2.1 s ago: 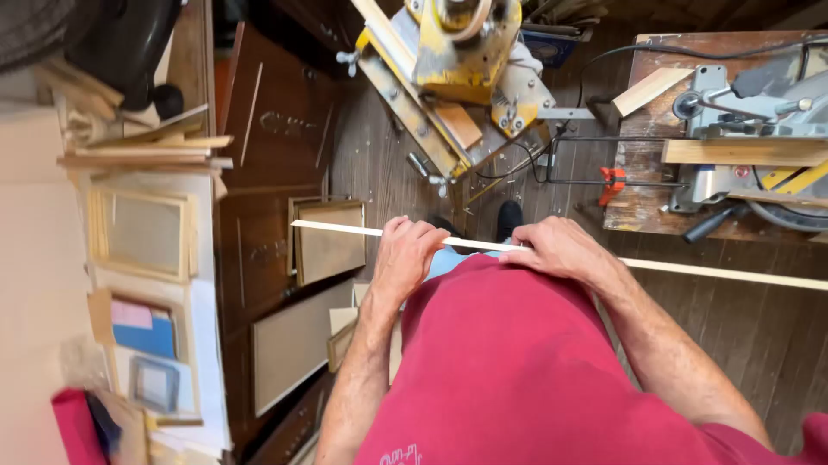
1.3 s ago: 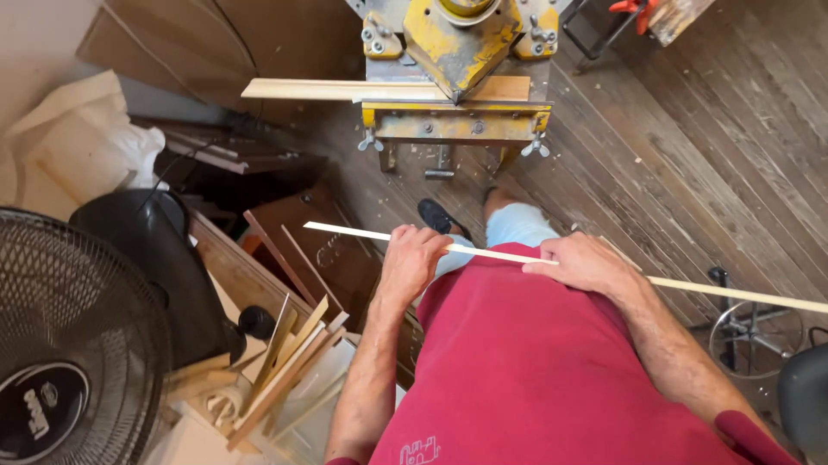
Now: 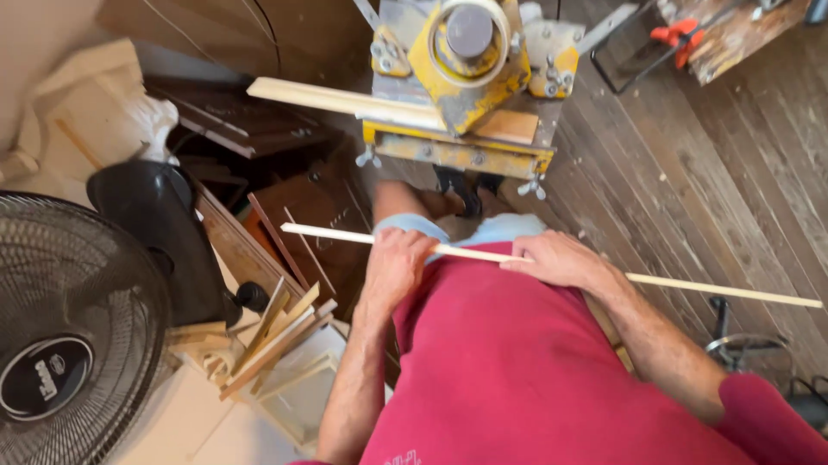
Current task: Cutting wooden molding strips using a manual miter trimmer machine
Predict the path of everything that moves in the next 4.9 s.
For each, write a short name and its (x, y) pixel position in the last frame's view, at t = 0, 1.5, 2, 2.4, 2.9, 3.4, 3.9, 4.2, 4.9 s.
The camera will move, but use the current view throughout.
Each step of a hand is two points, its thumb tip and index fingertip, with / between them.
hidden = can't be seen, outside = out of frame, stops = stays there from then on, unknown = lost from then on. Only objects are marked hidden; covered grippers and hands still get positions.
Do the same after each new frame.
long thin pale wooden molding strip: (552, 265) (429, 220) (498, 148) (527, 146) (526, 146) (538, 150) (542, 150) (541, 149) (552, 150)
small pencil-like wooden stick: hidden hidden hidden hidden hidden (536, 250) (529, 255) (538, 251) (537, 187)
left hand: (430, 249)/(436, 248) (383, 165)/(385, 150) (391, 122)/(399, 115) (398, 115)/(408, 122) (403, 118)/(407, 122) (407, 125)/(408, 126) (409, 125)/(412, 124) (410, 125)/(412, 122) (423, 126)/(426, 126)
right hand: (504, 266)/(515, 265) (444, 256)/(452, 260) (563, 163)/(563, 156) (567, 158)/(566, 147) (566, 182)/(579, 168) (540, 220)/(538, 217) (519, 248)/(530, 228) (537, 233)/(543, 234) (532, 189)/(535, 176)

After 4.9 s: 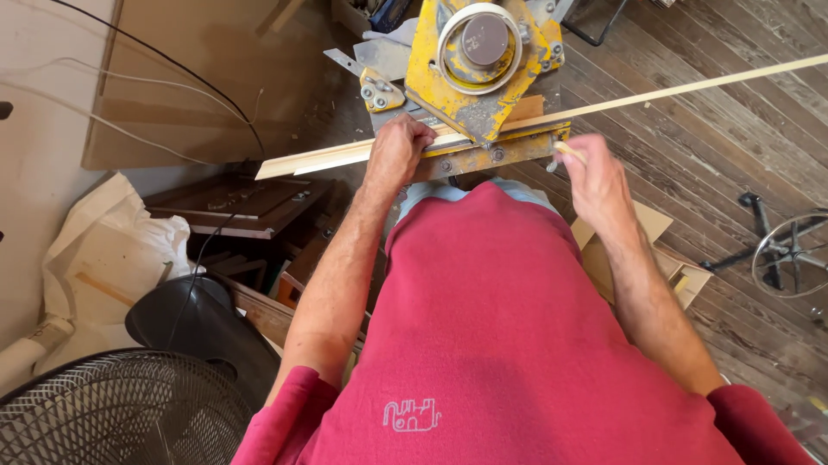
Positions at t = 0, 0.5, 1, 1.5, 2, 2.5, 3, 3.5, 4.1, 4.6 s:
long thin pale wooden molding strip: (567, 114) (567, 112) (557, 114) (558, 113) (549, 114) (510, 124) (505, 125) (512, 122) stops
right hand: (568, 157)/(565, 144) (521, 117)/(525, 116) (509, 126)/(514, 118) (505, 129)/(514, 116) (499, 140)/(516, 120) (508, 135)/(523, 120) (505, 131)/(520, 117) (497, 130)/(510, 116) stops

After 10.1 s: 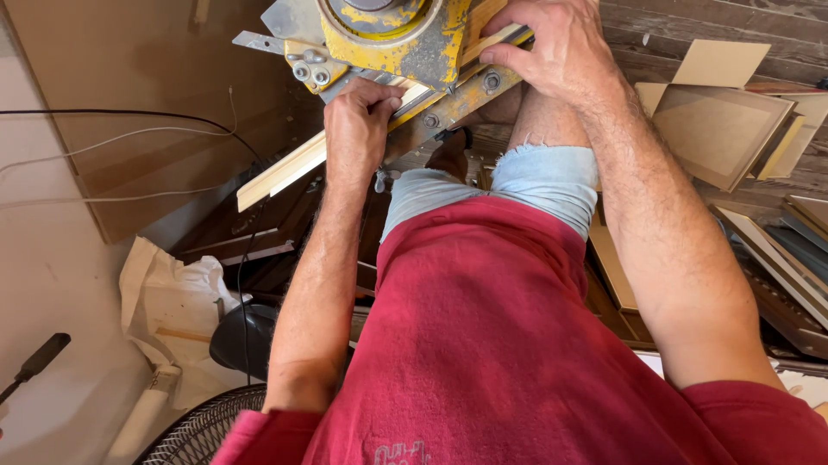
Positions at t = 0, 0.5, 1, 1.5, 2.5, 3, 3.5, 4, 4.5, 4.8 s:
left hand: (397, 99)/(403, 90) (395, 101)/(402, 91) (398, 101)/(403, 91) (401, 101)/(398, 98) (396, 107)/(396, 105) (367, 106)/(360, 82) (356, 116)/(364, 106) (361, 95)/(361, 95) (366, 93)/(365, 85) (363, 93)/(363, 86)

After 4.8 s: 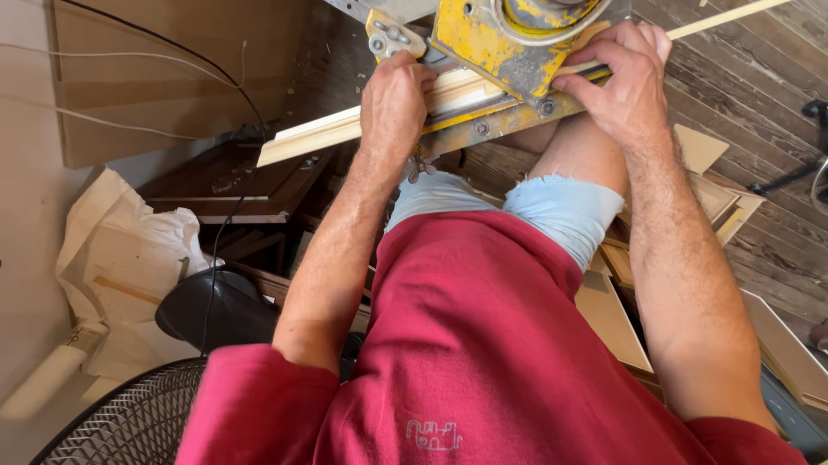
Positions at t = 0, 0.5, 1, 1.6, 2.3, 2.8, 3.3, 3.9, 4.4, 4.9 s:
long thin pale wooden molding strip: (556, 71) (553, 69) (555, 70) (553, 69) (551, 71) (549, 71) (547, 69) (556, 67) (588, 59) (744, 19)
left hand: (427, 80)/(427, 74) (426, 80)/(428, 80) (427, 76)/(433, 72) (427, 75)/(435, 71) (431, 75)/(435, 73) (430, 71)/(435, 72) (413, 86)/(431, 78) (422, 77)/(434, 77) (424, 104)/(427, 90) (432, 140)/(440, 124)
right hand: (551, 81)/(571, 64) (554, 80)/(577, 65) (548, 80)/(573, 64) (550, 80)/(572, 63) (549, 78)/(572, 61) (550, 77)/(572, 60) (551, 75)/(573, 61) (551, 81)/(570, 58) (558, 82)/(578, 67) (584, 81)/(587, 63)

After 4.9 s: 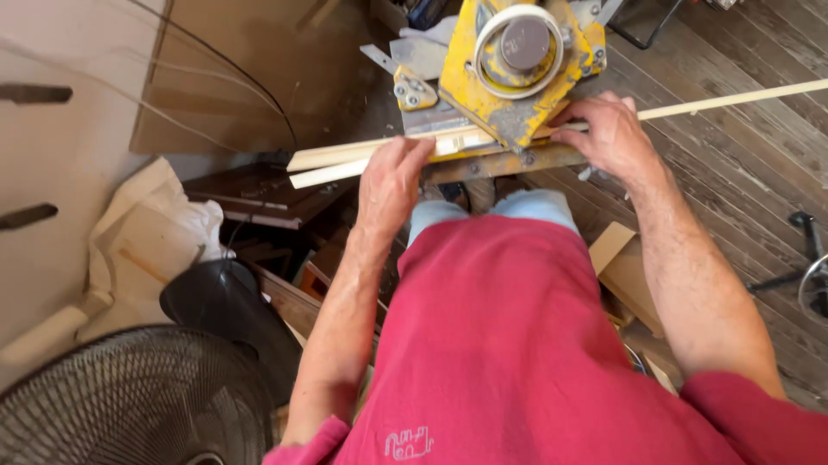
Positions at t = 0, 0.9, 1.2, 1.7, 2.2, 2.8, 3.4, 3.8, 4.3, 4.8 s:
long thin pale wooden molding strip: (673, 110) (760, 51) (761, 82) (749, 56) (747, 51) (756, 53) (764, 55) (759, 56) stops
short pale mitered molding piece: (375, 163) (515, 195) (545, 165) (526, 172) (525, 173) (526, 174) (526, 177) stops
left hand: (425, 157)/(433, 146) (560, 175)/(568, 165) (590, 145)/(587, 122) (591, 142)/(578, 121) (589, 144)/(580, 122) (581, 130)/(581, 120) (577, 131)/(576, 112) (580, 134)/(573, 118) (573, 128)/(574, 120) (574, 131)/(572, 115)
right hand: (555, 140)/(559, 127) (588, 94)/(592, 83) (606, 93)/(584, 83) (608, 86)/(581, 82) (604, 89)/(587, 84) (612, 86)/(593, 83) (607, 91)/(579, 87) (596, 92)/(570, 89) stops

